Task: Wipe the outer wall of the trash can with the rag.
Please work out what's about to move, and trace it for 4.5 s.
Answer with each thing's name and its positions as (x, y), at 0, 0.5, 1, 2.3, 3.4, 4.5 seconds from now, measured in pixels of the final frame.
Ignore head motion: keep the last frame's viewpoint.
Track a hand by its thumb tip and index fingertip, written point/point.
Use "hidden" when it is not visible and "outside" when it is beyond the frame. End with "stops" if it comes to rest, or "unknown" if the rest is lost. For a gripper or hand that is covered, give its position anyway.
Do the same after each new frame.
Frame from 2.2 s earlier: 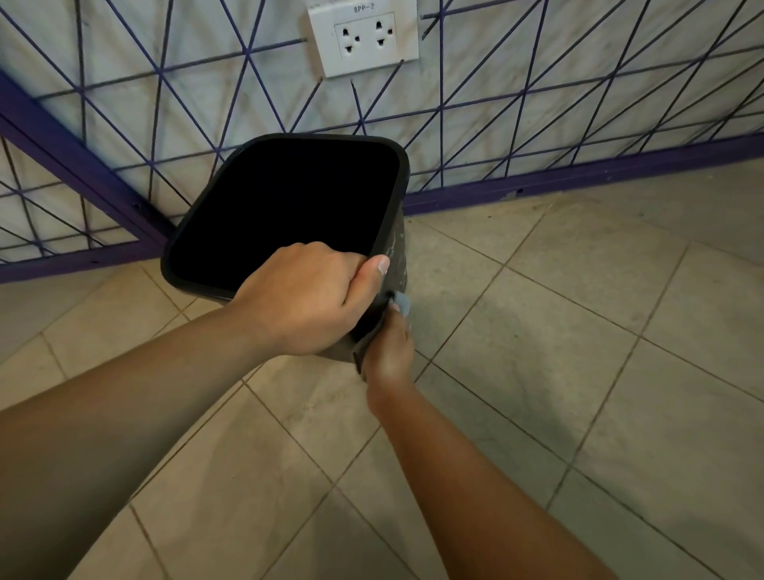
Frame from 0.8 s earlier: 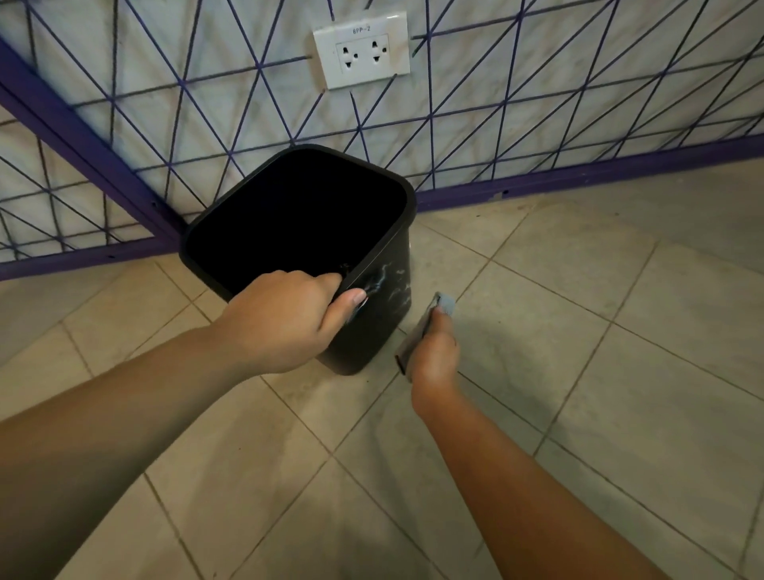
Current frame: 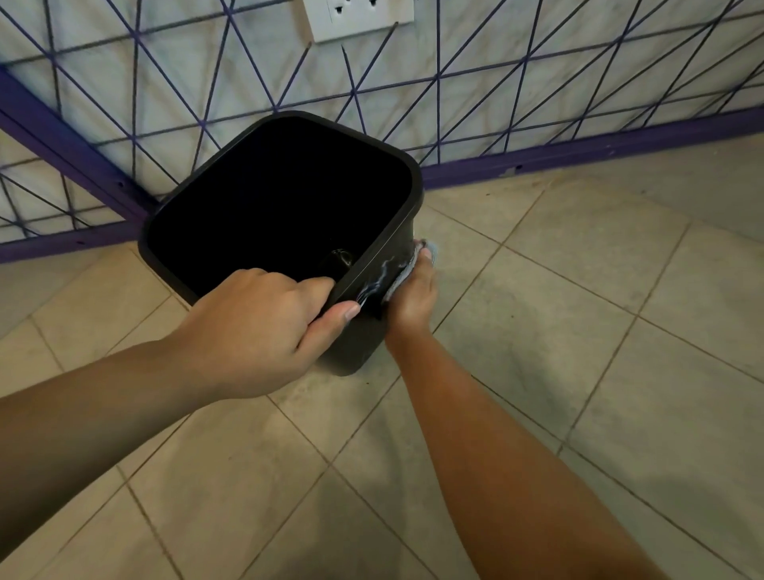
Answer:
gray-blue rag: (409, 265) (417, 263) (416, 263) (416, 268) (416, 253) (428, 310)
left hand: (355, 303)/(321, 324) (359, 300)/(313, 329) (360, 298)/(323, 323) (362, 282)/(320, 313) (359, 284)/(319, 313) (360, 274)/(322, 302)
right hand: (420, 249)/(408, 257) (423, 248)/(408, 258) (423, 245)/(407, 255) (419, 259)/(403, 269) (416, 246)/(403, 261) (434, 276)/(427, 302)

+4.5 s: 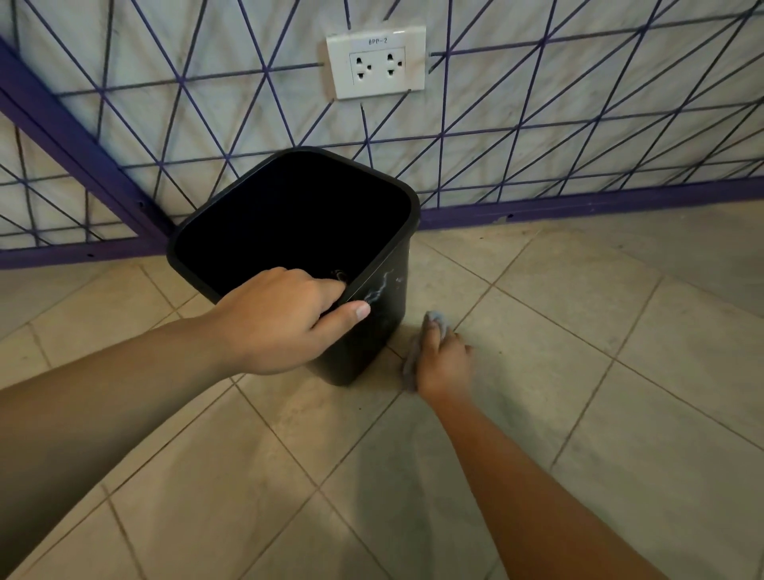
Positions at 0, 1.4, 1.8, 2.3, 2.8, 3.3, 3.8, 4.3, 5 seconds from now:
black plastic trash can: (312, 255) (323, 253) (324, 252) (321, 255) (321, 247) (318, 247) (320, 245) stops
gray-blue rag: (423, 341) (408, 286) (406, 292) (424, 255) (413, 274) (419, 257) (404, 284) (419, 249) (398, 281)
left hand: (367, 303)/(330, 326) (385, 303)/(358, 327) (387, 301)/(356, 330) (384, 296)/(351, 328) (386, 288)/(355, 322) (382, 288)/(352, 322) (382, 277)/(351, 318) (381, 292)/(349, 324) (375, 281)/(357, 324)
right hand: (430, 309)/(421, 334) (397, 271)/(415, 253) (403, 284)/(408, 270) (422, 250)/(418, 252) (404, 268)/(409, 261) (408, 255)/(415, 251) (404, 275)/(416, 263) (411, 255)/(420, 243) (381, 280)/(409, 252)

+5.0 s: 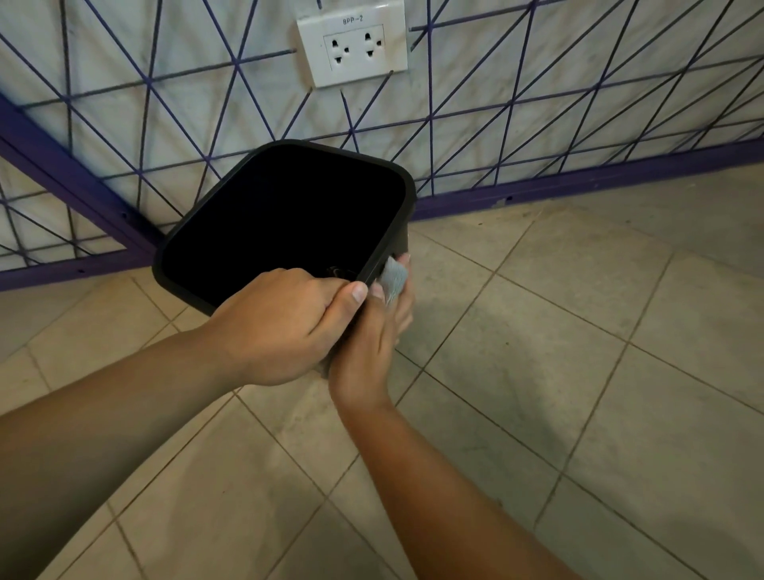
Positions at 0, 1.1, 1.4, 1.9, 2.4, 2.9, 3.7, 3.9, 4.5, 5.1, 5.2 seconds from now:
black plastic trash can: (301, 243) (294, 260) (296, 259) (295, 246) (297, 240) (294, 241) (290, 237) (291, 237) (313, 250) (306, 268) (303, 271)
gray-blue rag: (392, 279) (447, 392) (425, 316) (374, 295) (389, 292) (396, 287) (403, 223) (404, 263) (448, 362) (462, 376) (456, 379)
left hand: (363, 284)/(349, 330) (369, 284)/(322, 322) (371, 279)/(326, 321) (368, 269)/(343, 315) (366, 290)/(316, 315) (365, 285)/(320, 310) (367, 285)/(324, 313) (366, 284)/(323, 312) (352, 303)/(357, 276) (296, 330)/(308, 290) (368, 320)/(347, 281)
right hand: (373, 280)/(403, 247) (443, 375)/(460, 357) (421, 294)/(456, 290) (367, 291)/(374, 270) (379, 291)/(379, 284) (395, 288)/(386, 280) (400, 222)/(392, 230) (401, 263)/(380, 270) (469, 342)/(451, 350) (463, 355)/(473, 361) (457, 357)/(468, 365)

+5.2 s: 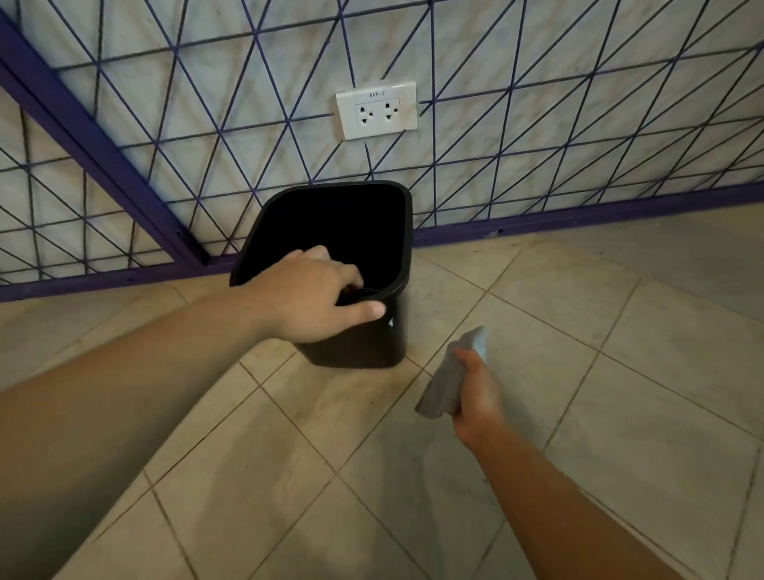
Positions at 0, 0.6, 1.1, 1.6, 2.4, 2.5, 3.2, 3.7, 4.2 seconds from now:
black plastic trash can: (335, 270) (332, 264) (329, 261) (329, 259) (330, 256) (330, 256) (329, 254) (331, 255) (338, 267)
gray-blue rag: (450, 373) (393, 312) (401, 300) (405, 294) (409, 292) (410, 289) (417, 276) (405, 314) (424, 366)
left hand: (383, 306)/(365, 283) (399, 275)/(365, 320) (404, 268)/(365, 316) (409, 254)/(373, 307) (414, 249)/(377, 303) (414, 250)/(377, 303) (413, 246)/(378, 299) (413, 246)/(375, 296) (421, 279)/(374, 307)
right hand: (451, 352)/(461, 364) (410, 302)/(417, 301) (416, 283)/(408, 284) (425, 283)/(407, 285) (425, 281)/(402, 281) (422, 279)/(396, 280) (421, 273)/(409, 269) (418, 304)/(403, 307) (449, 345)/(439, 351)

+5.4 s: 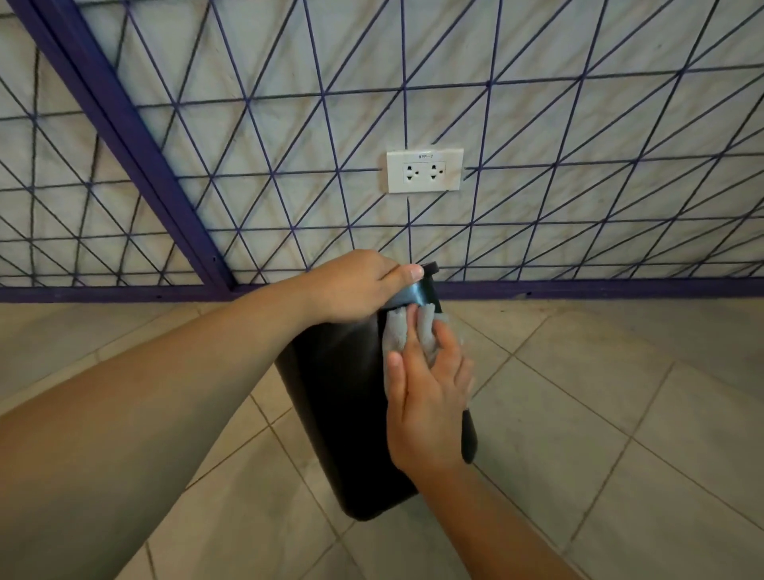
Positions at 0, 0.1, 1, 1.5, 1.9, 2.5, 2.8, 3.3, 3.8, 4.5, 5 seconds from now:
black plastic trash can: (370, 383) (373, 382) (388, 382) (393, 377) (400, 385) (392, 375) (392, 373) (386, 367) (399, 359) (402, 336) (393, 335)
gray-blue rag: (409, 330) (429, 301) (382, 332) (356, 351) (438, 310) (480, 403) (475, 396) (467, 401) (522, 401) (497, 438) (470, 443)
left hand: (423, 264)/(391, 299) (425, 260)/(399, 297) (430, 255)/(402, 298) (439, 257)/(409, 294) (445, 261)/(419, 297) (442, 283)/(424, 279) (444, 287)/(427, 298) (436, 287)/(409, 298) (451, 304)/(429, 310) (406, 391)/(389, 384) (462, 377)/(420, 390)
right hand: (402, 344)/(415, 305) (423, 315)/(443, 280) (361, 347)/(375, 314) (336, 374)/(345, 337) (413, 315)/(426, 291) (490, 403)/(516, 400) (470, 408)/(499, 383) (461, 413)/(490, 380) (533, 405)/(538, 410) (511, 428)/(494, 436) (483, 431)/(470, 444)

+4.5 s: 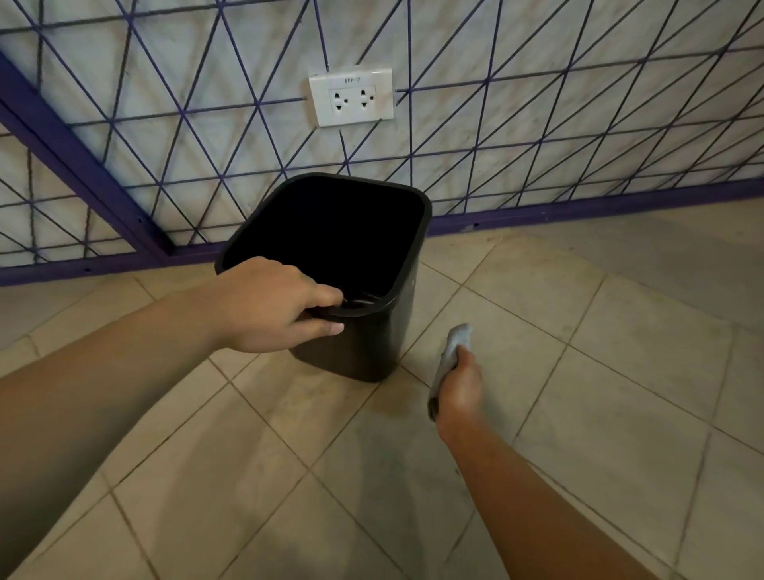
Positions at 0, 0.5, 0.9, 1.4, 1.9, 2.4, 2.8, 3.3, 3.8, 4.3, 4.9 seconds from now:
black plastic trash can: (335, 270) (326, 270) (327, 268) (333, 263) (331, 262) (333, 261) (334, 260) (333, 260) (333, 259) stops
gray-blue rag: (448, 361) (423, 369) (400, 322) (399, 330) (398, 336) (394, 349) (391, 340) (389, 351) (390, 345) (390, 337) (388, 307)
left hand: (345, 324)/(329, 319) (397, 302)/(362, 322) (395, 300)/(363, 321) (398, 282)/(365, 324) (395, 282)/(364, 327) (395, 279)/(363, 323) (394, 278)/(362, 322) (391, 274)/(358, 321) (390, 274)/(359, 320) (390, 273)/(359, 317) (395, 265)/(367, 313)
right hand: (459, 350)/(446, 361) (433, 356)/(424, 371) (395, 321)/(393, 335) (389, 319)/(381, 335) (391, 331)/(385, 346) (392, 346)/(393, 361) (388, 343)/(391, 352) (392, 347)/(390, 359) (395, 339)/(391, 348) (386, 330)/(374, 338) (389, 308)/(378, 301)

